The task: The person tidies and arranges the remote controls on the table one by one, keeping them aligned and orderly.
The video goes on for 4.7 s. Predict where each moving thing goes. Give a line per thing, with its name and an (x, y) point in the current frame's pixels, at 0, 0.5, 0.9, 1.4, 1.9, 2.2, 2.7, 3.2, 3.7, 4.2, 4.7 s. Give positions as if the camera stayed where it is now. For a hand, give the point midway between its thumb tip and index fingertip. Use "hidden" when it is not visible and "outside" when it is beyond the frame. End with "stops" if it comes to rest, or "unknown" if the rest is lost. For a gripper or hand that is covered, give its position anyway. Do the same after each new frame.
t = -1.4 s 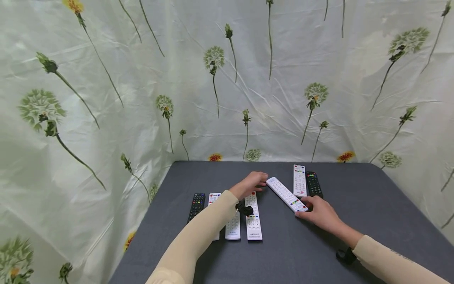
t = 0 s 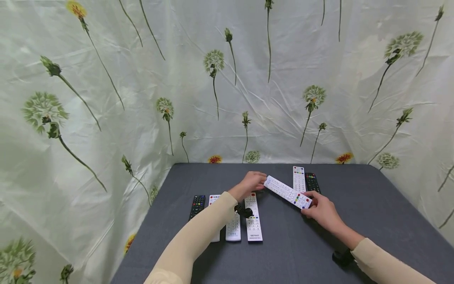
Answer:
white remote with blue logo: (288, 192) (287, 181) (289, 189) (286, 200) (281, 206) (277, 211) (273, 214) stops
left hand: (266, 178) (264, 177) (275, 184) (284, 180) (275, 179) (269, 184) (265, 187) (261, 184) (262, 185) stops
right hand: (301, 204) (306, 182) (306, 171) (293, 172) (282, 178) (276, 182) (271, 188) (270, 187) (271, 191) stops

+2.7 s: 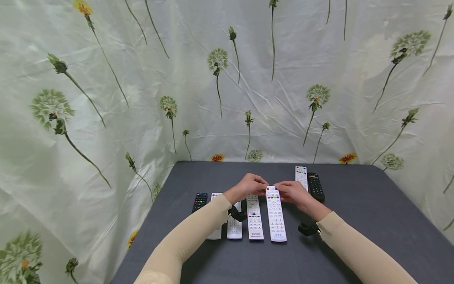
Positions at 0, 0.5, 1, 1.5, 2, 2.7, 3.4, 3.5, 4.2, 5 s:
left hand: (267, 187) (263, 183) (264, 184) (265, 185) (264, 187) (272, 181) (289, 179) stops
right hand: (273, 187) (272, 187) (273, 190) (273, 192) (273, 193) (283, 183) (304, 179) (305, 180) (304, 185) (303, 188)

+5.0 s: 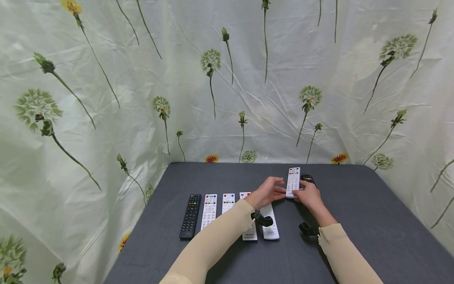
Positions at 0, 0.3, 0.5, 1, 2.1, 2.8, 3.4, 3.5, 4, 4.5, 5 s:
white remote with red logo: (293, 183) (291, 180) (289, 178) (284, 177) (284, 201) (286, 210) (286, 212) stops
left hand: (283, 182) (283, 184) (283, 183) (280, 180) (272, 179) (274, 184) (275, 186) (275, 186) (276, 188) (277, 181) (288, 175)
right hand: (296, 188) (295, 187) (293, 185) (289, 184) (289, 210) (292, 220) (292, 222) (292, 222) (293, 224) (297, 212) (309, 187)

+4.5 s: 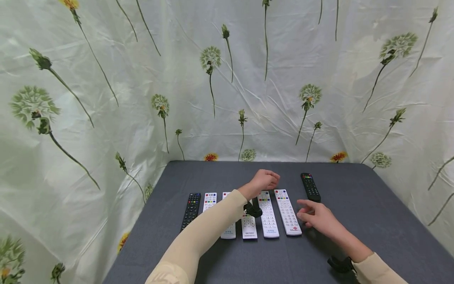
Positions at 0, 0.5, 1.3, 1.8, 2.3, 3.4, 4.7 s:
small black remote: (311, 187) (311, 187) (311, 187) (311, 186) (309, 184) (307, 191) (315, 213)
left hand: (277, 180) (288, 173) (298, 180) (300, 183) (300, 182) (300, 192) (299, 199)
right hand: (297, 210) (309, 186) (320, 180) (317, 190) (313, 190) (311, 197) (314, 216)

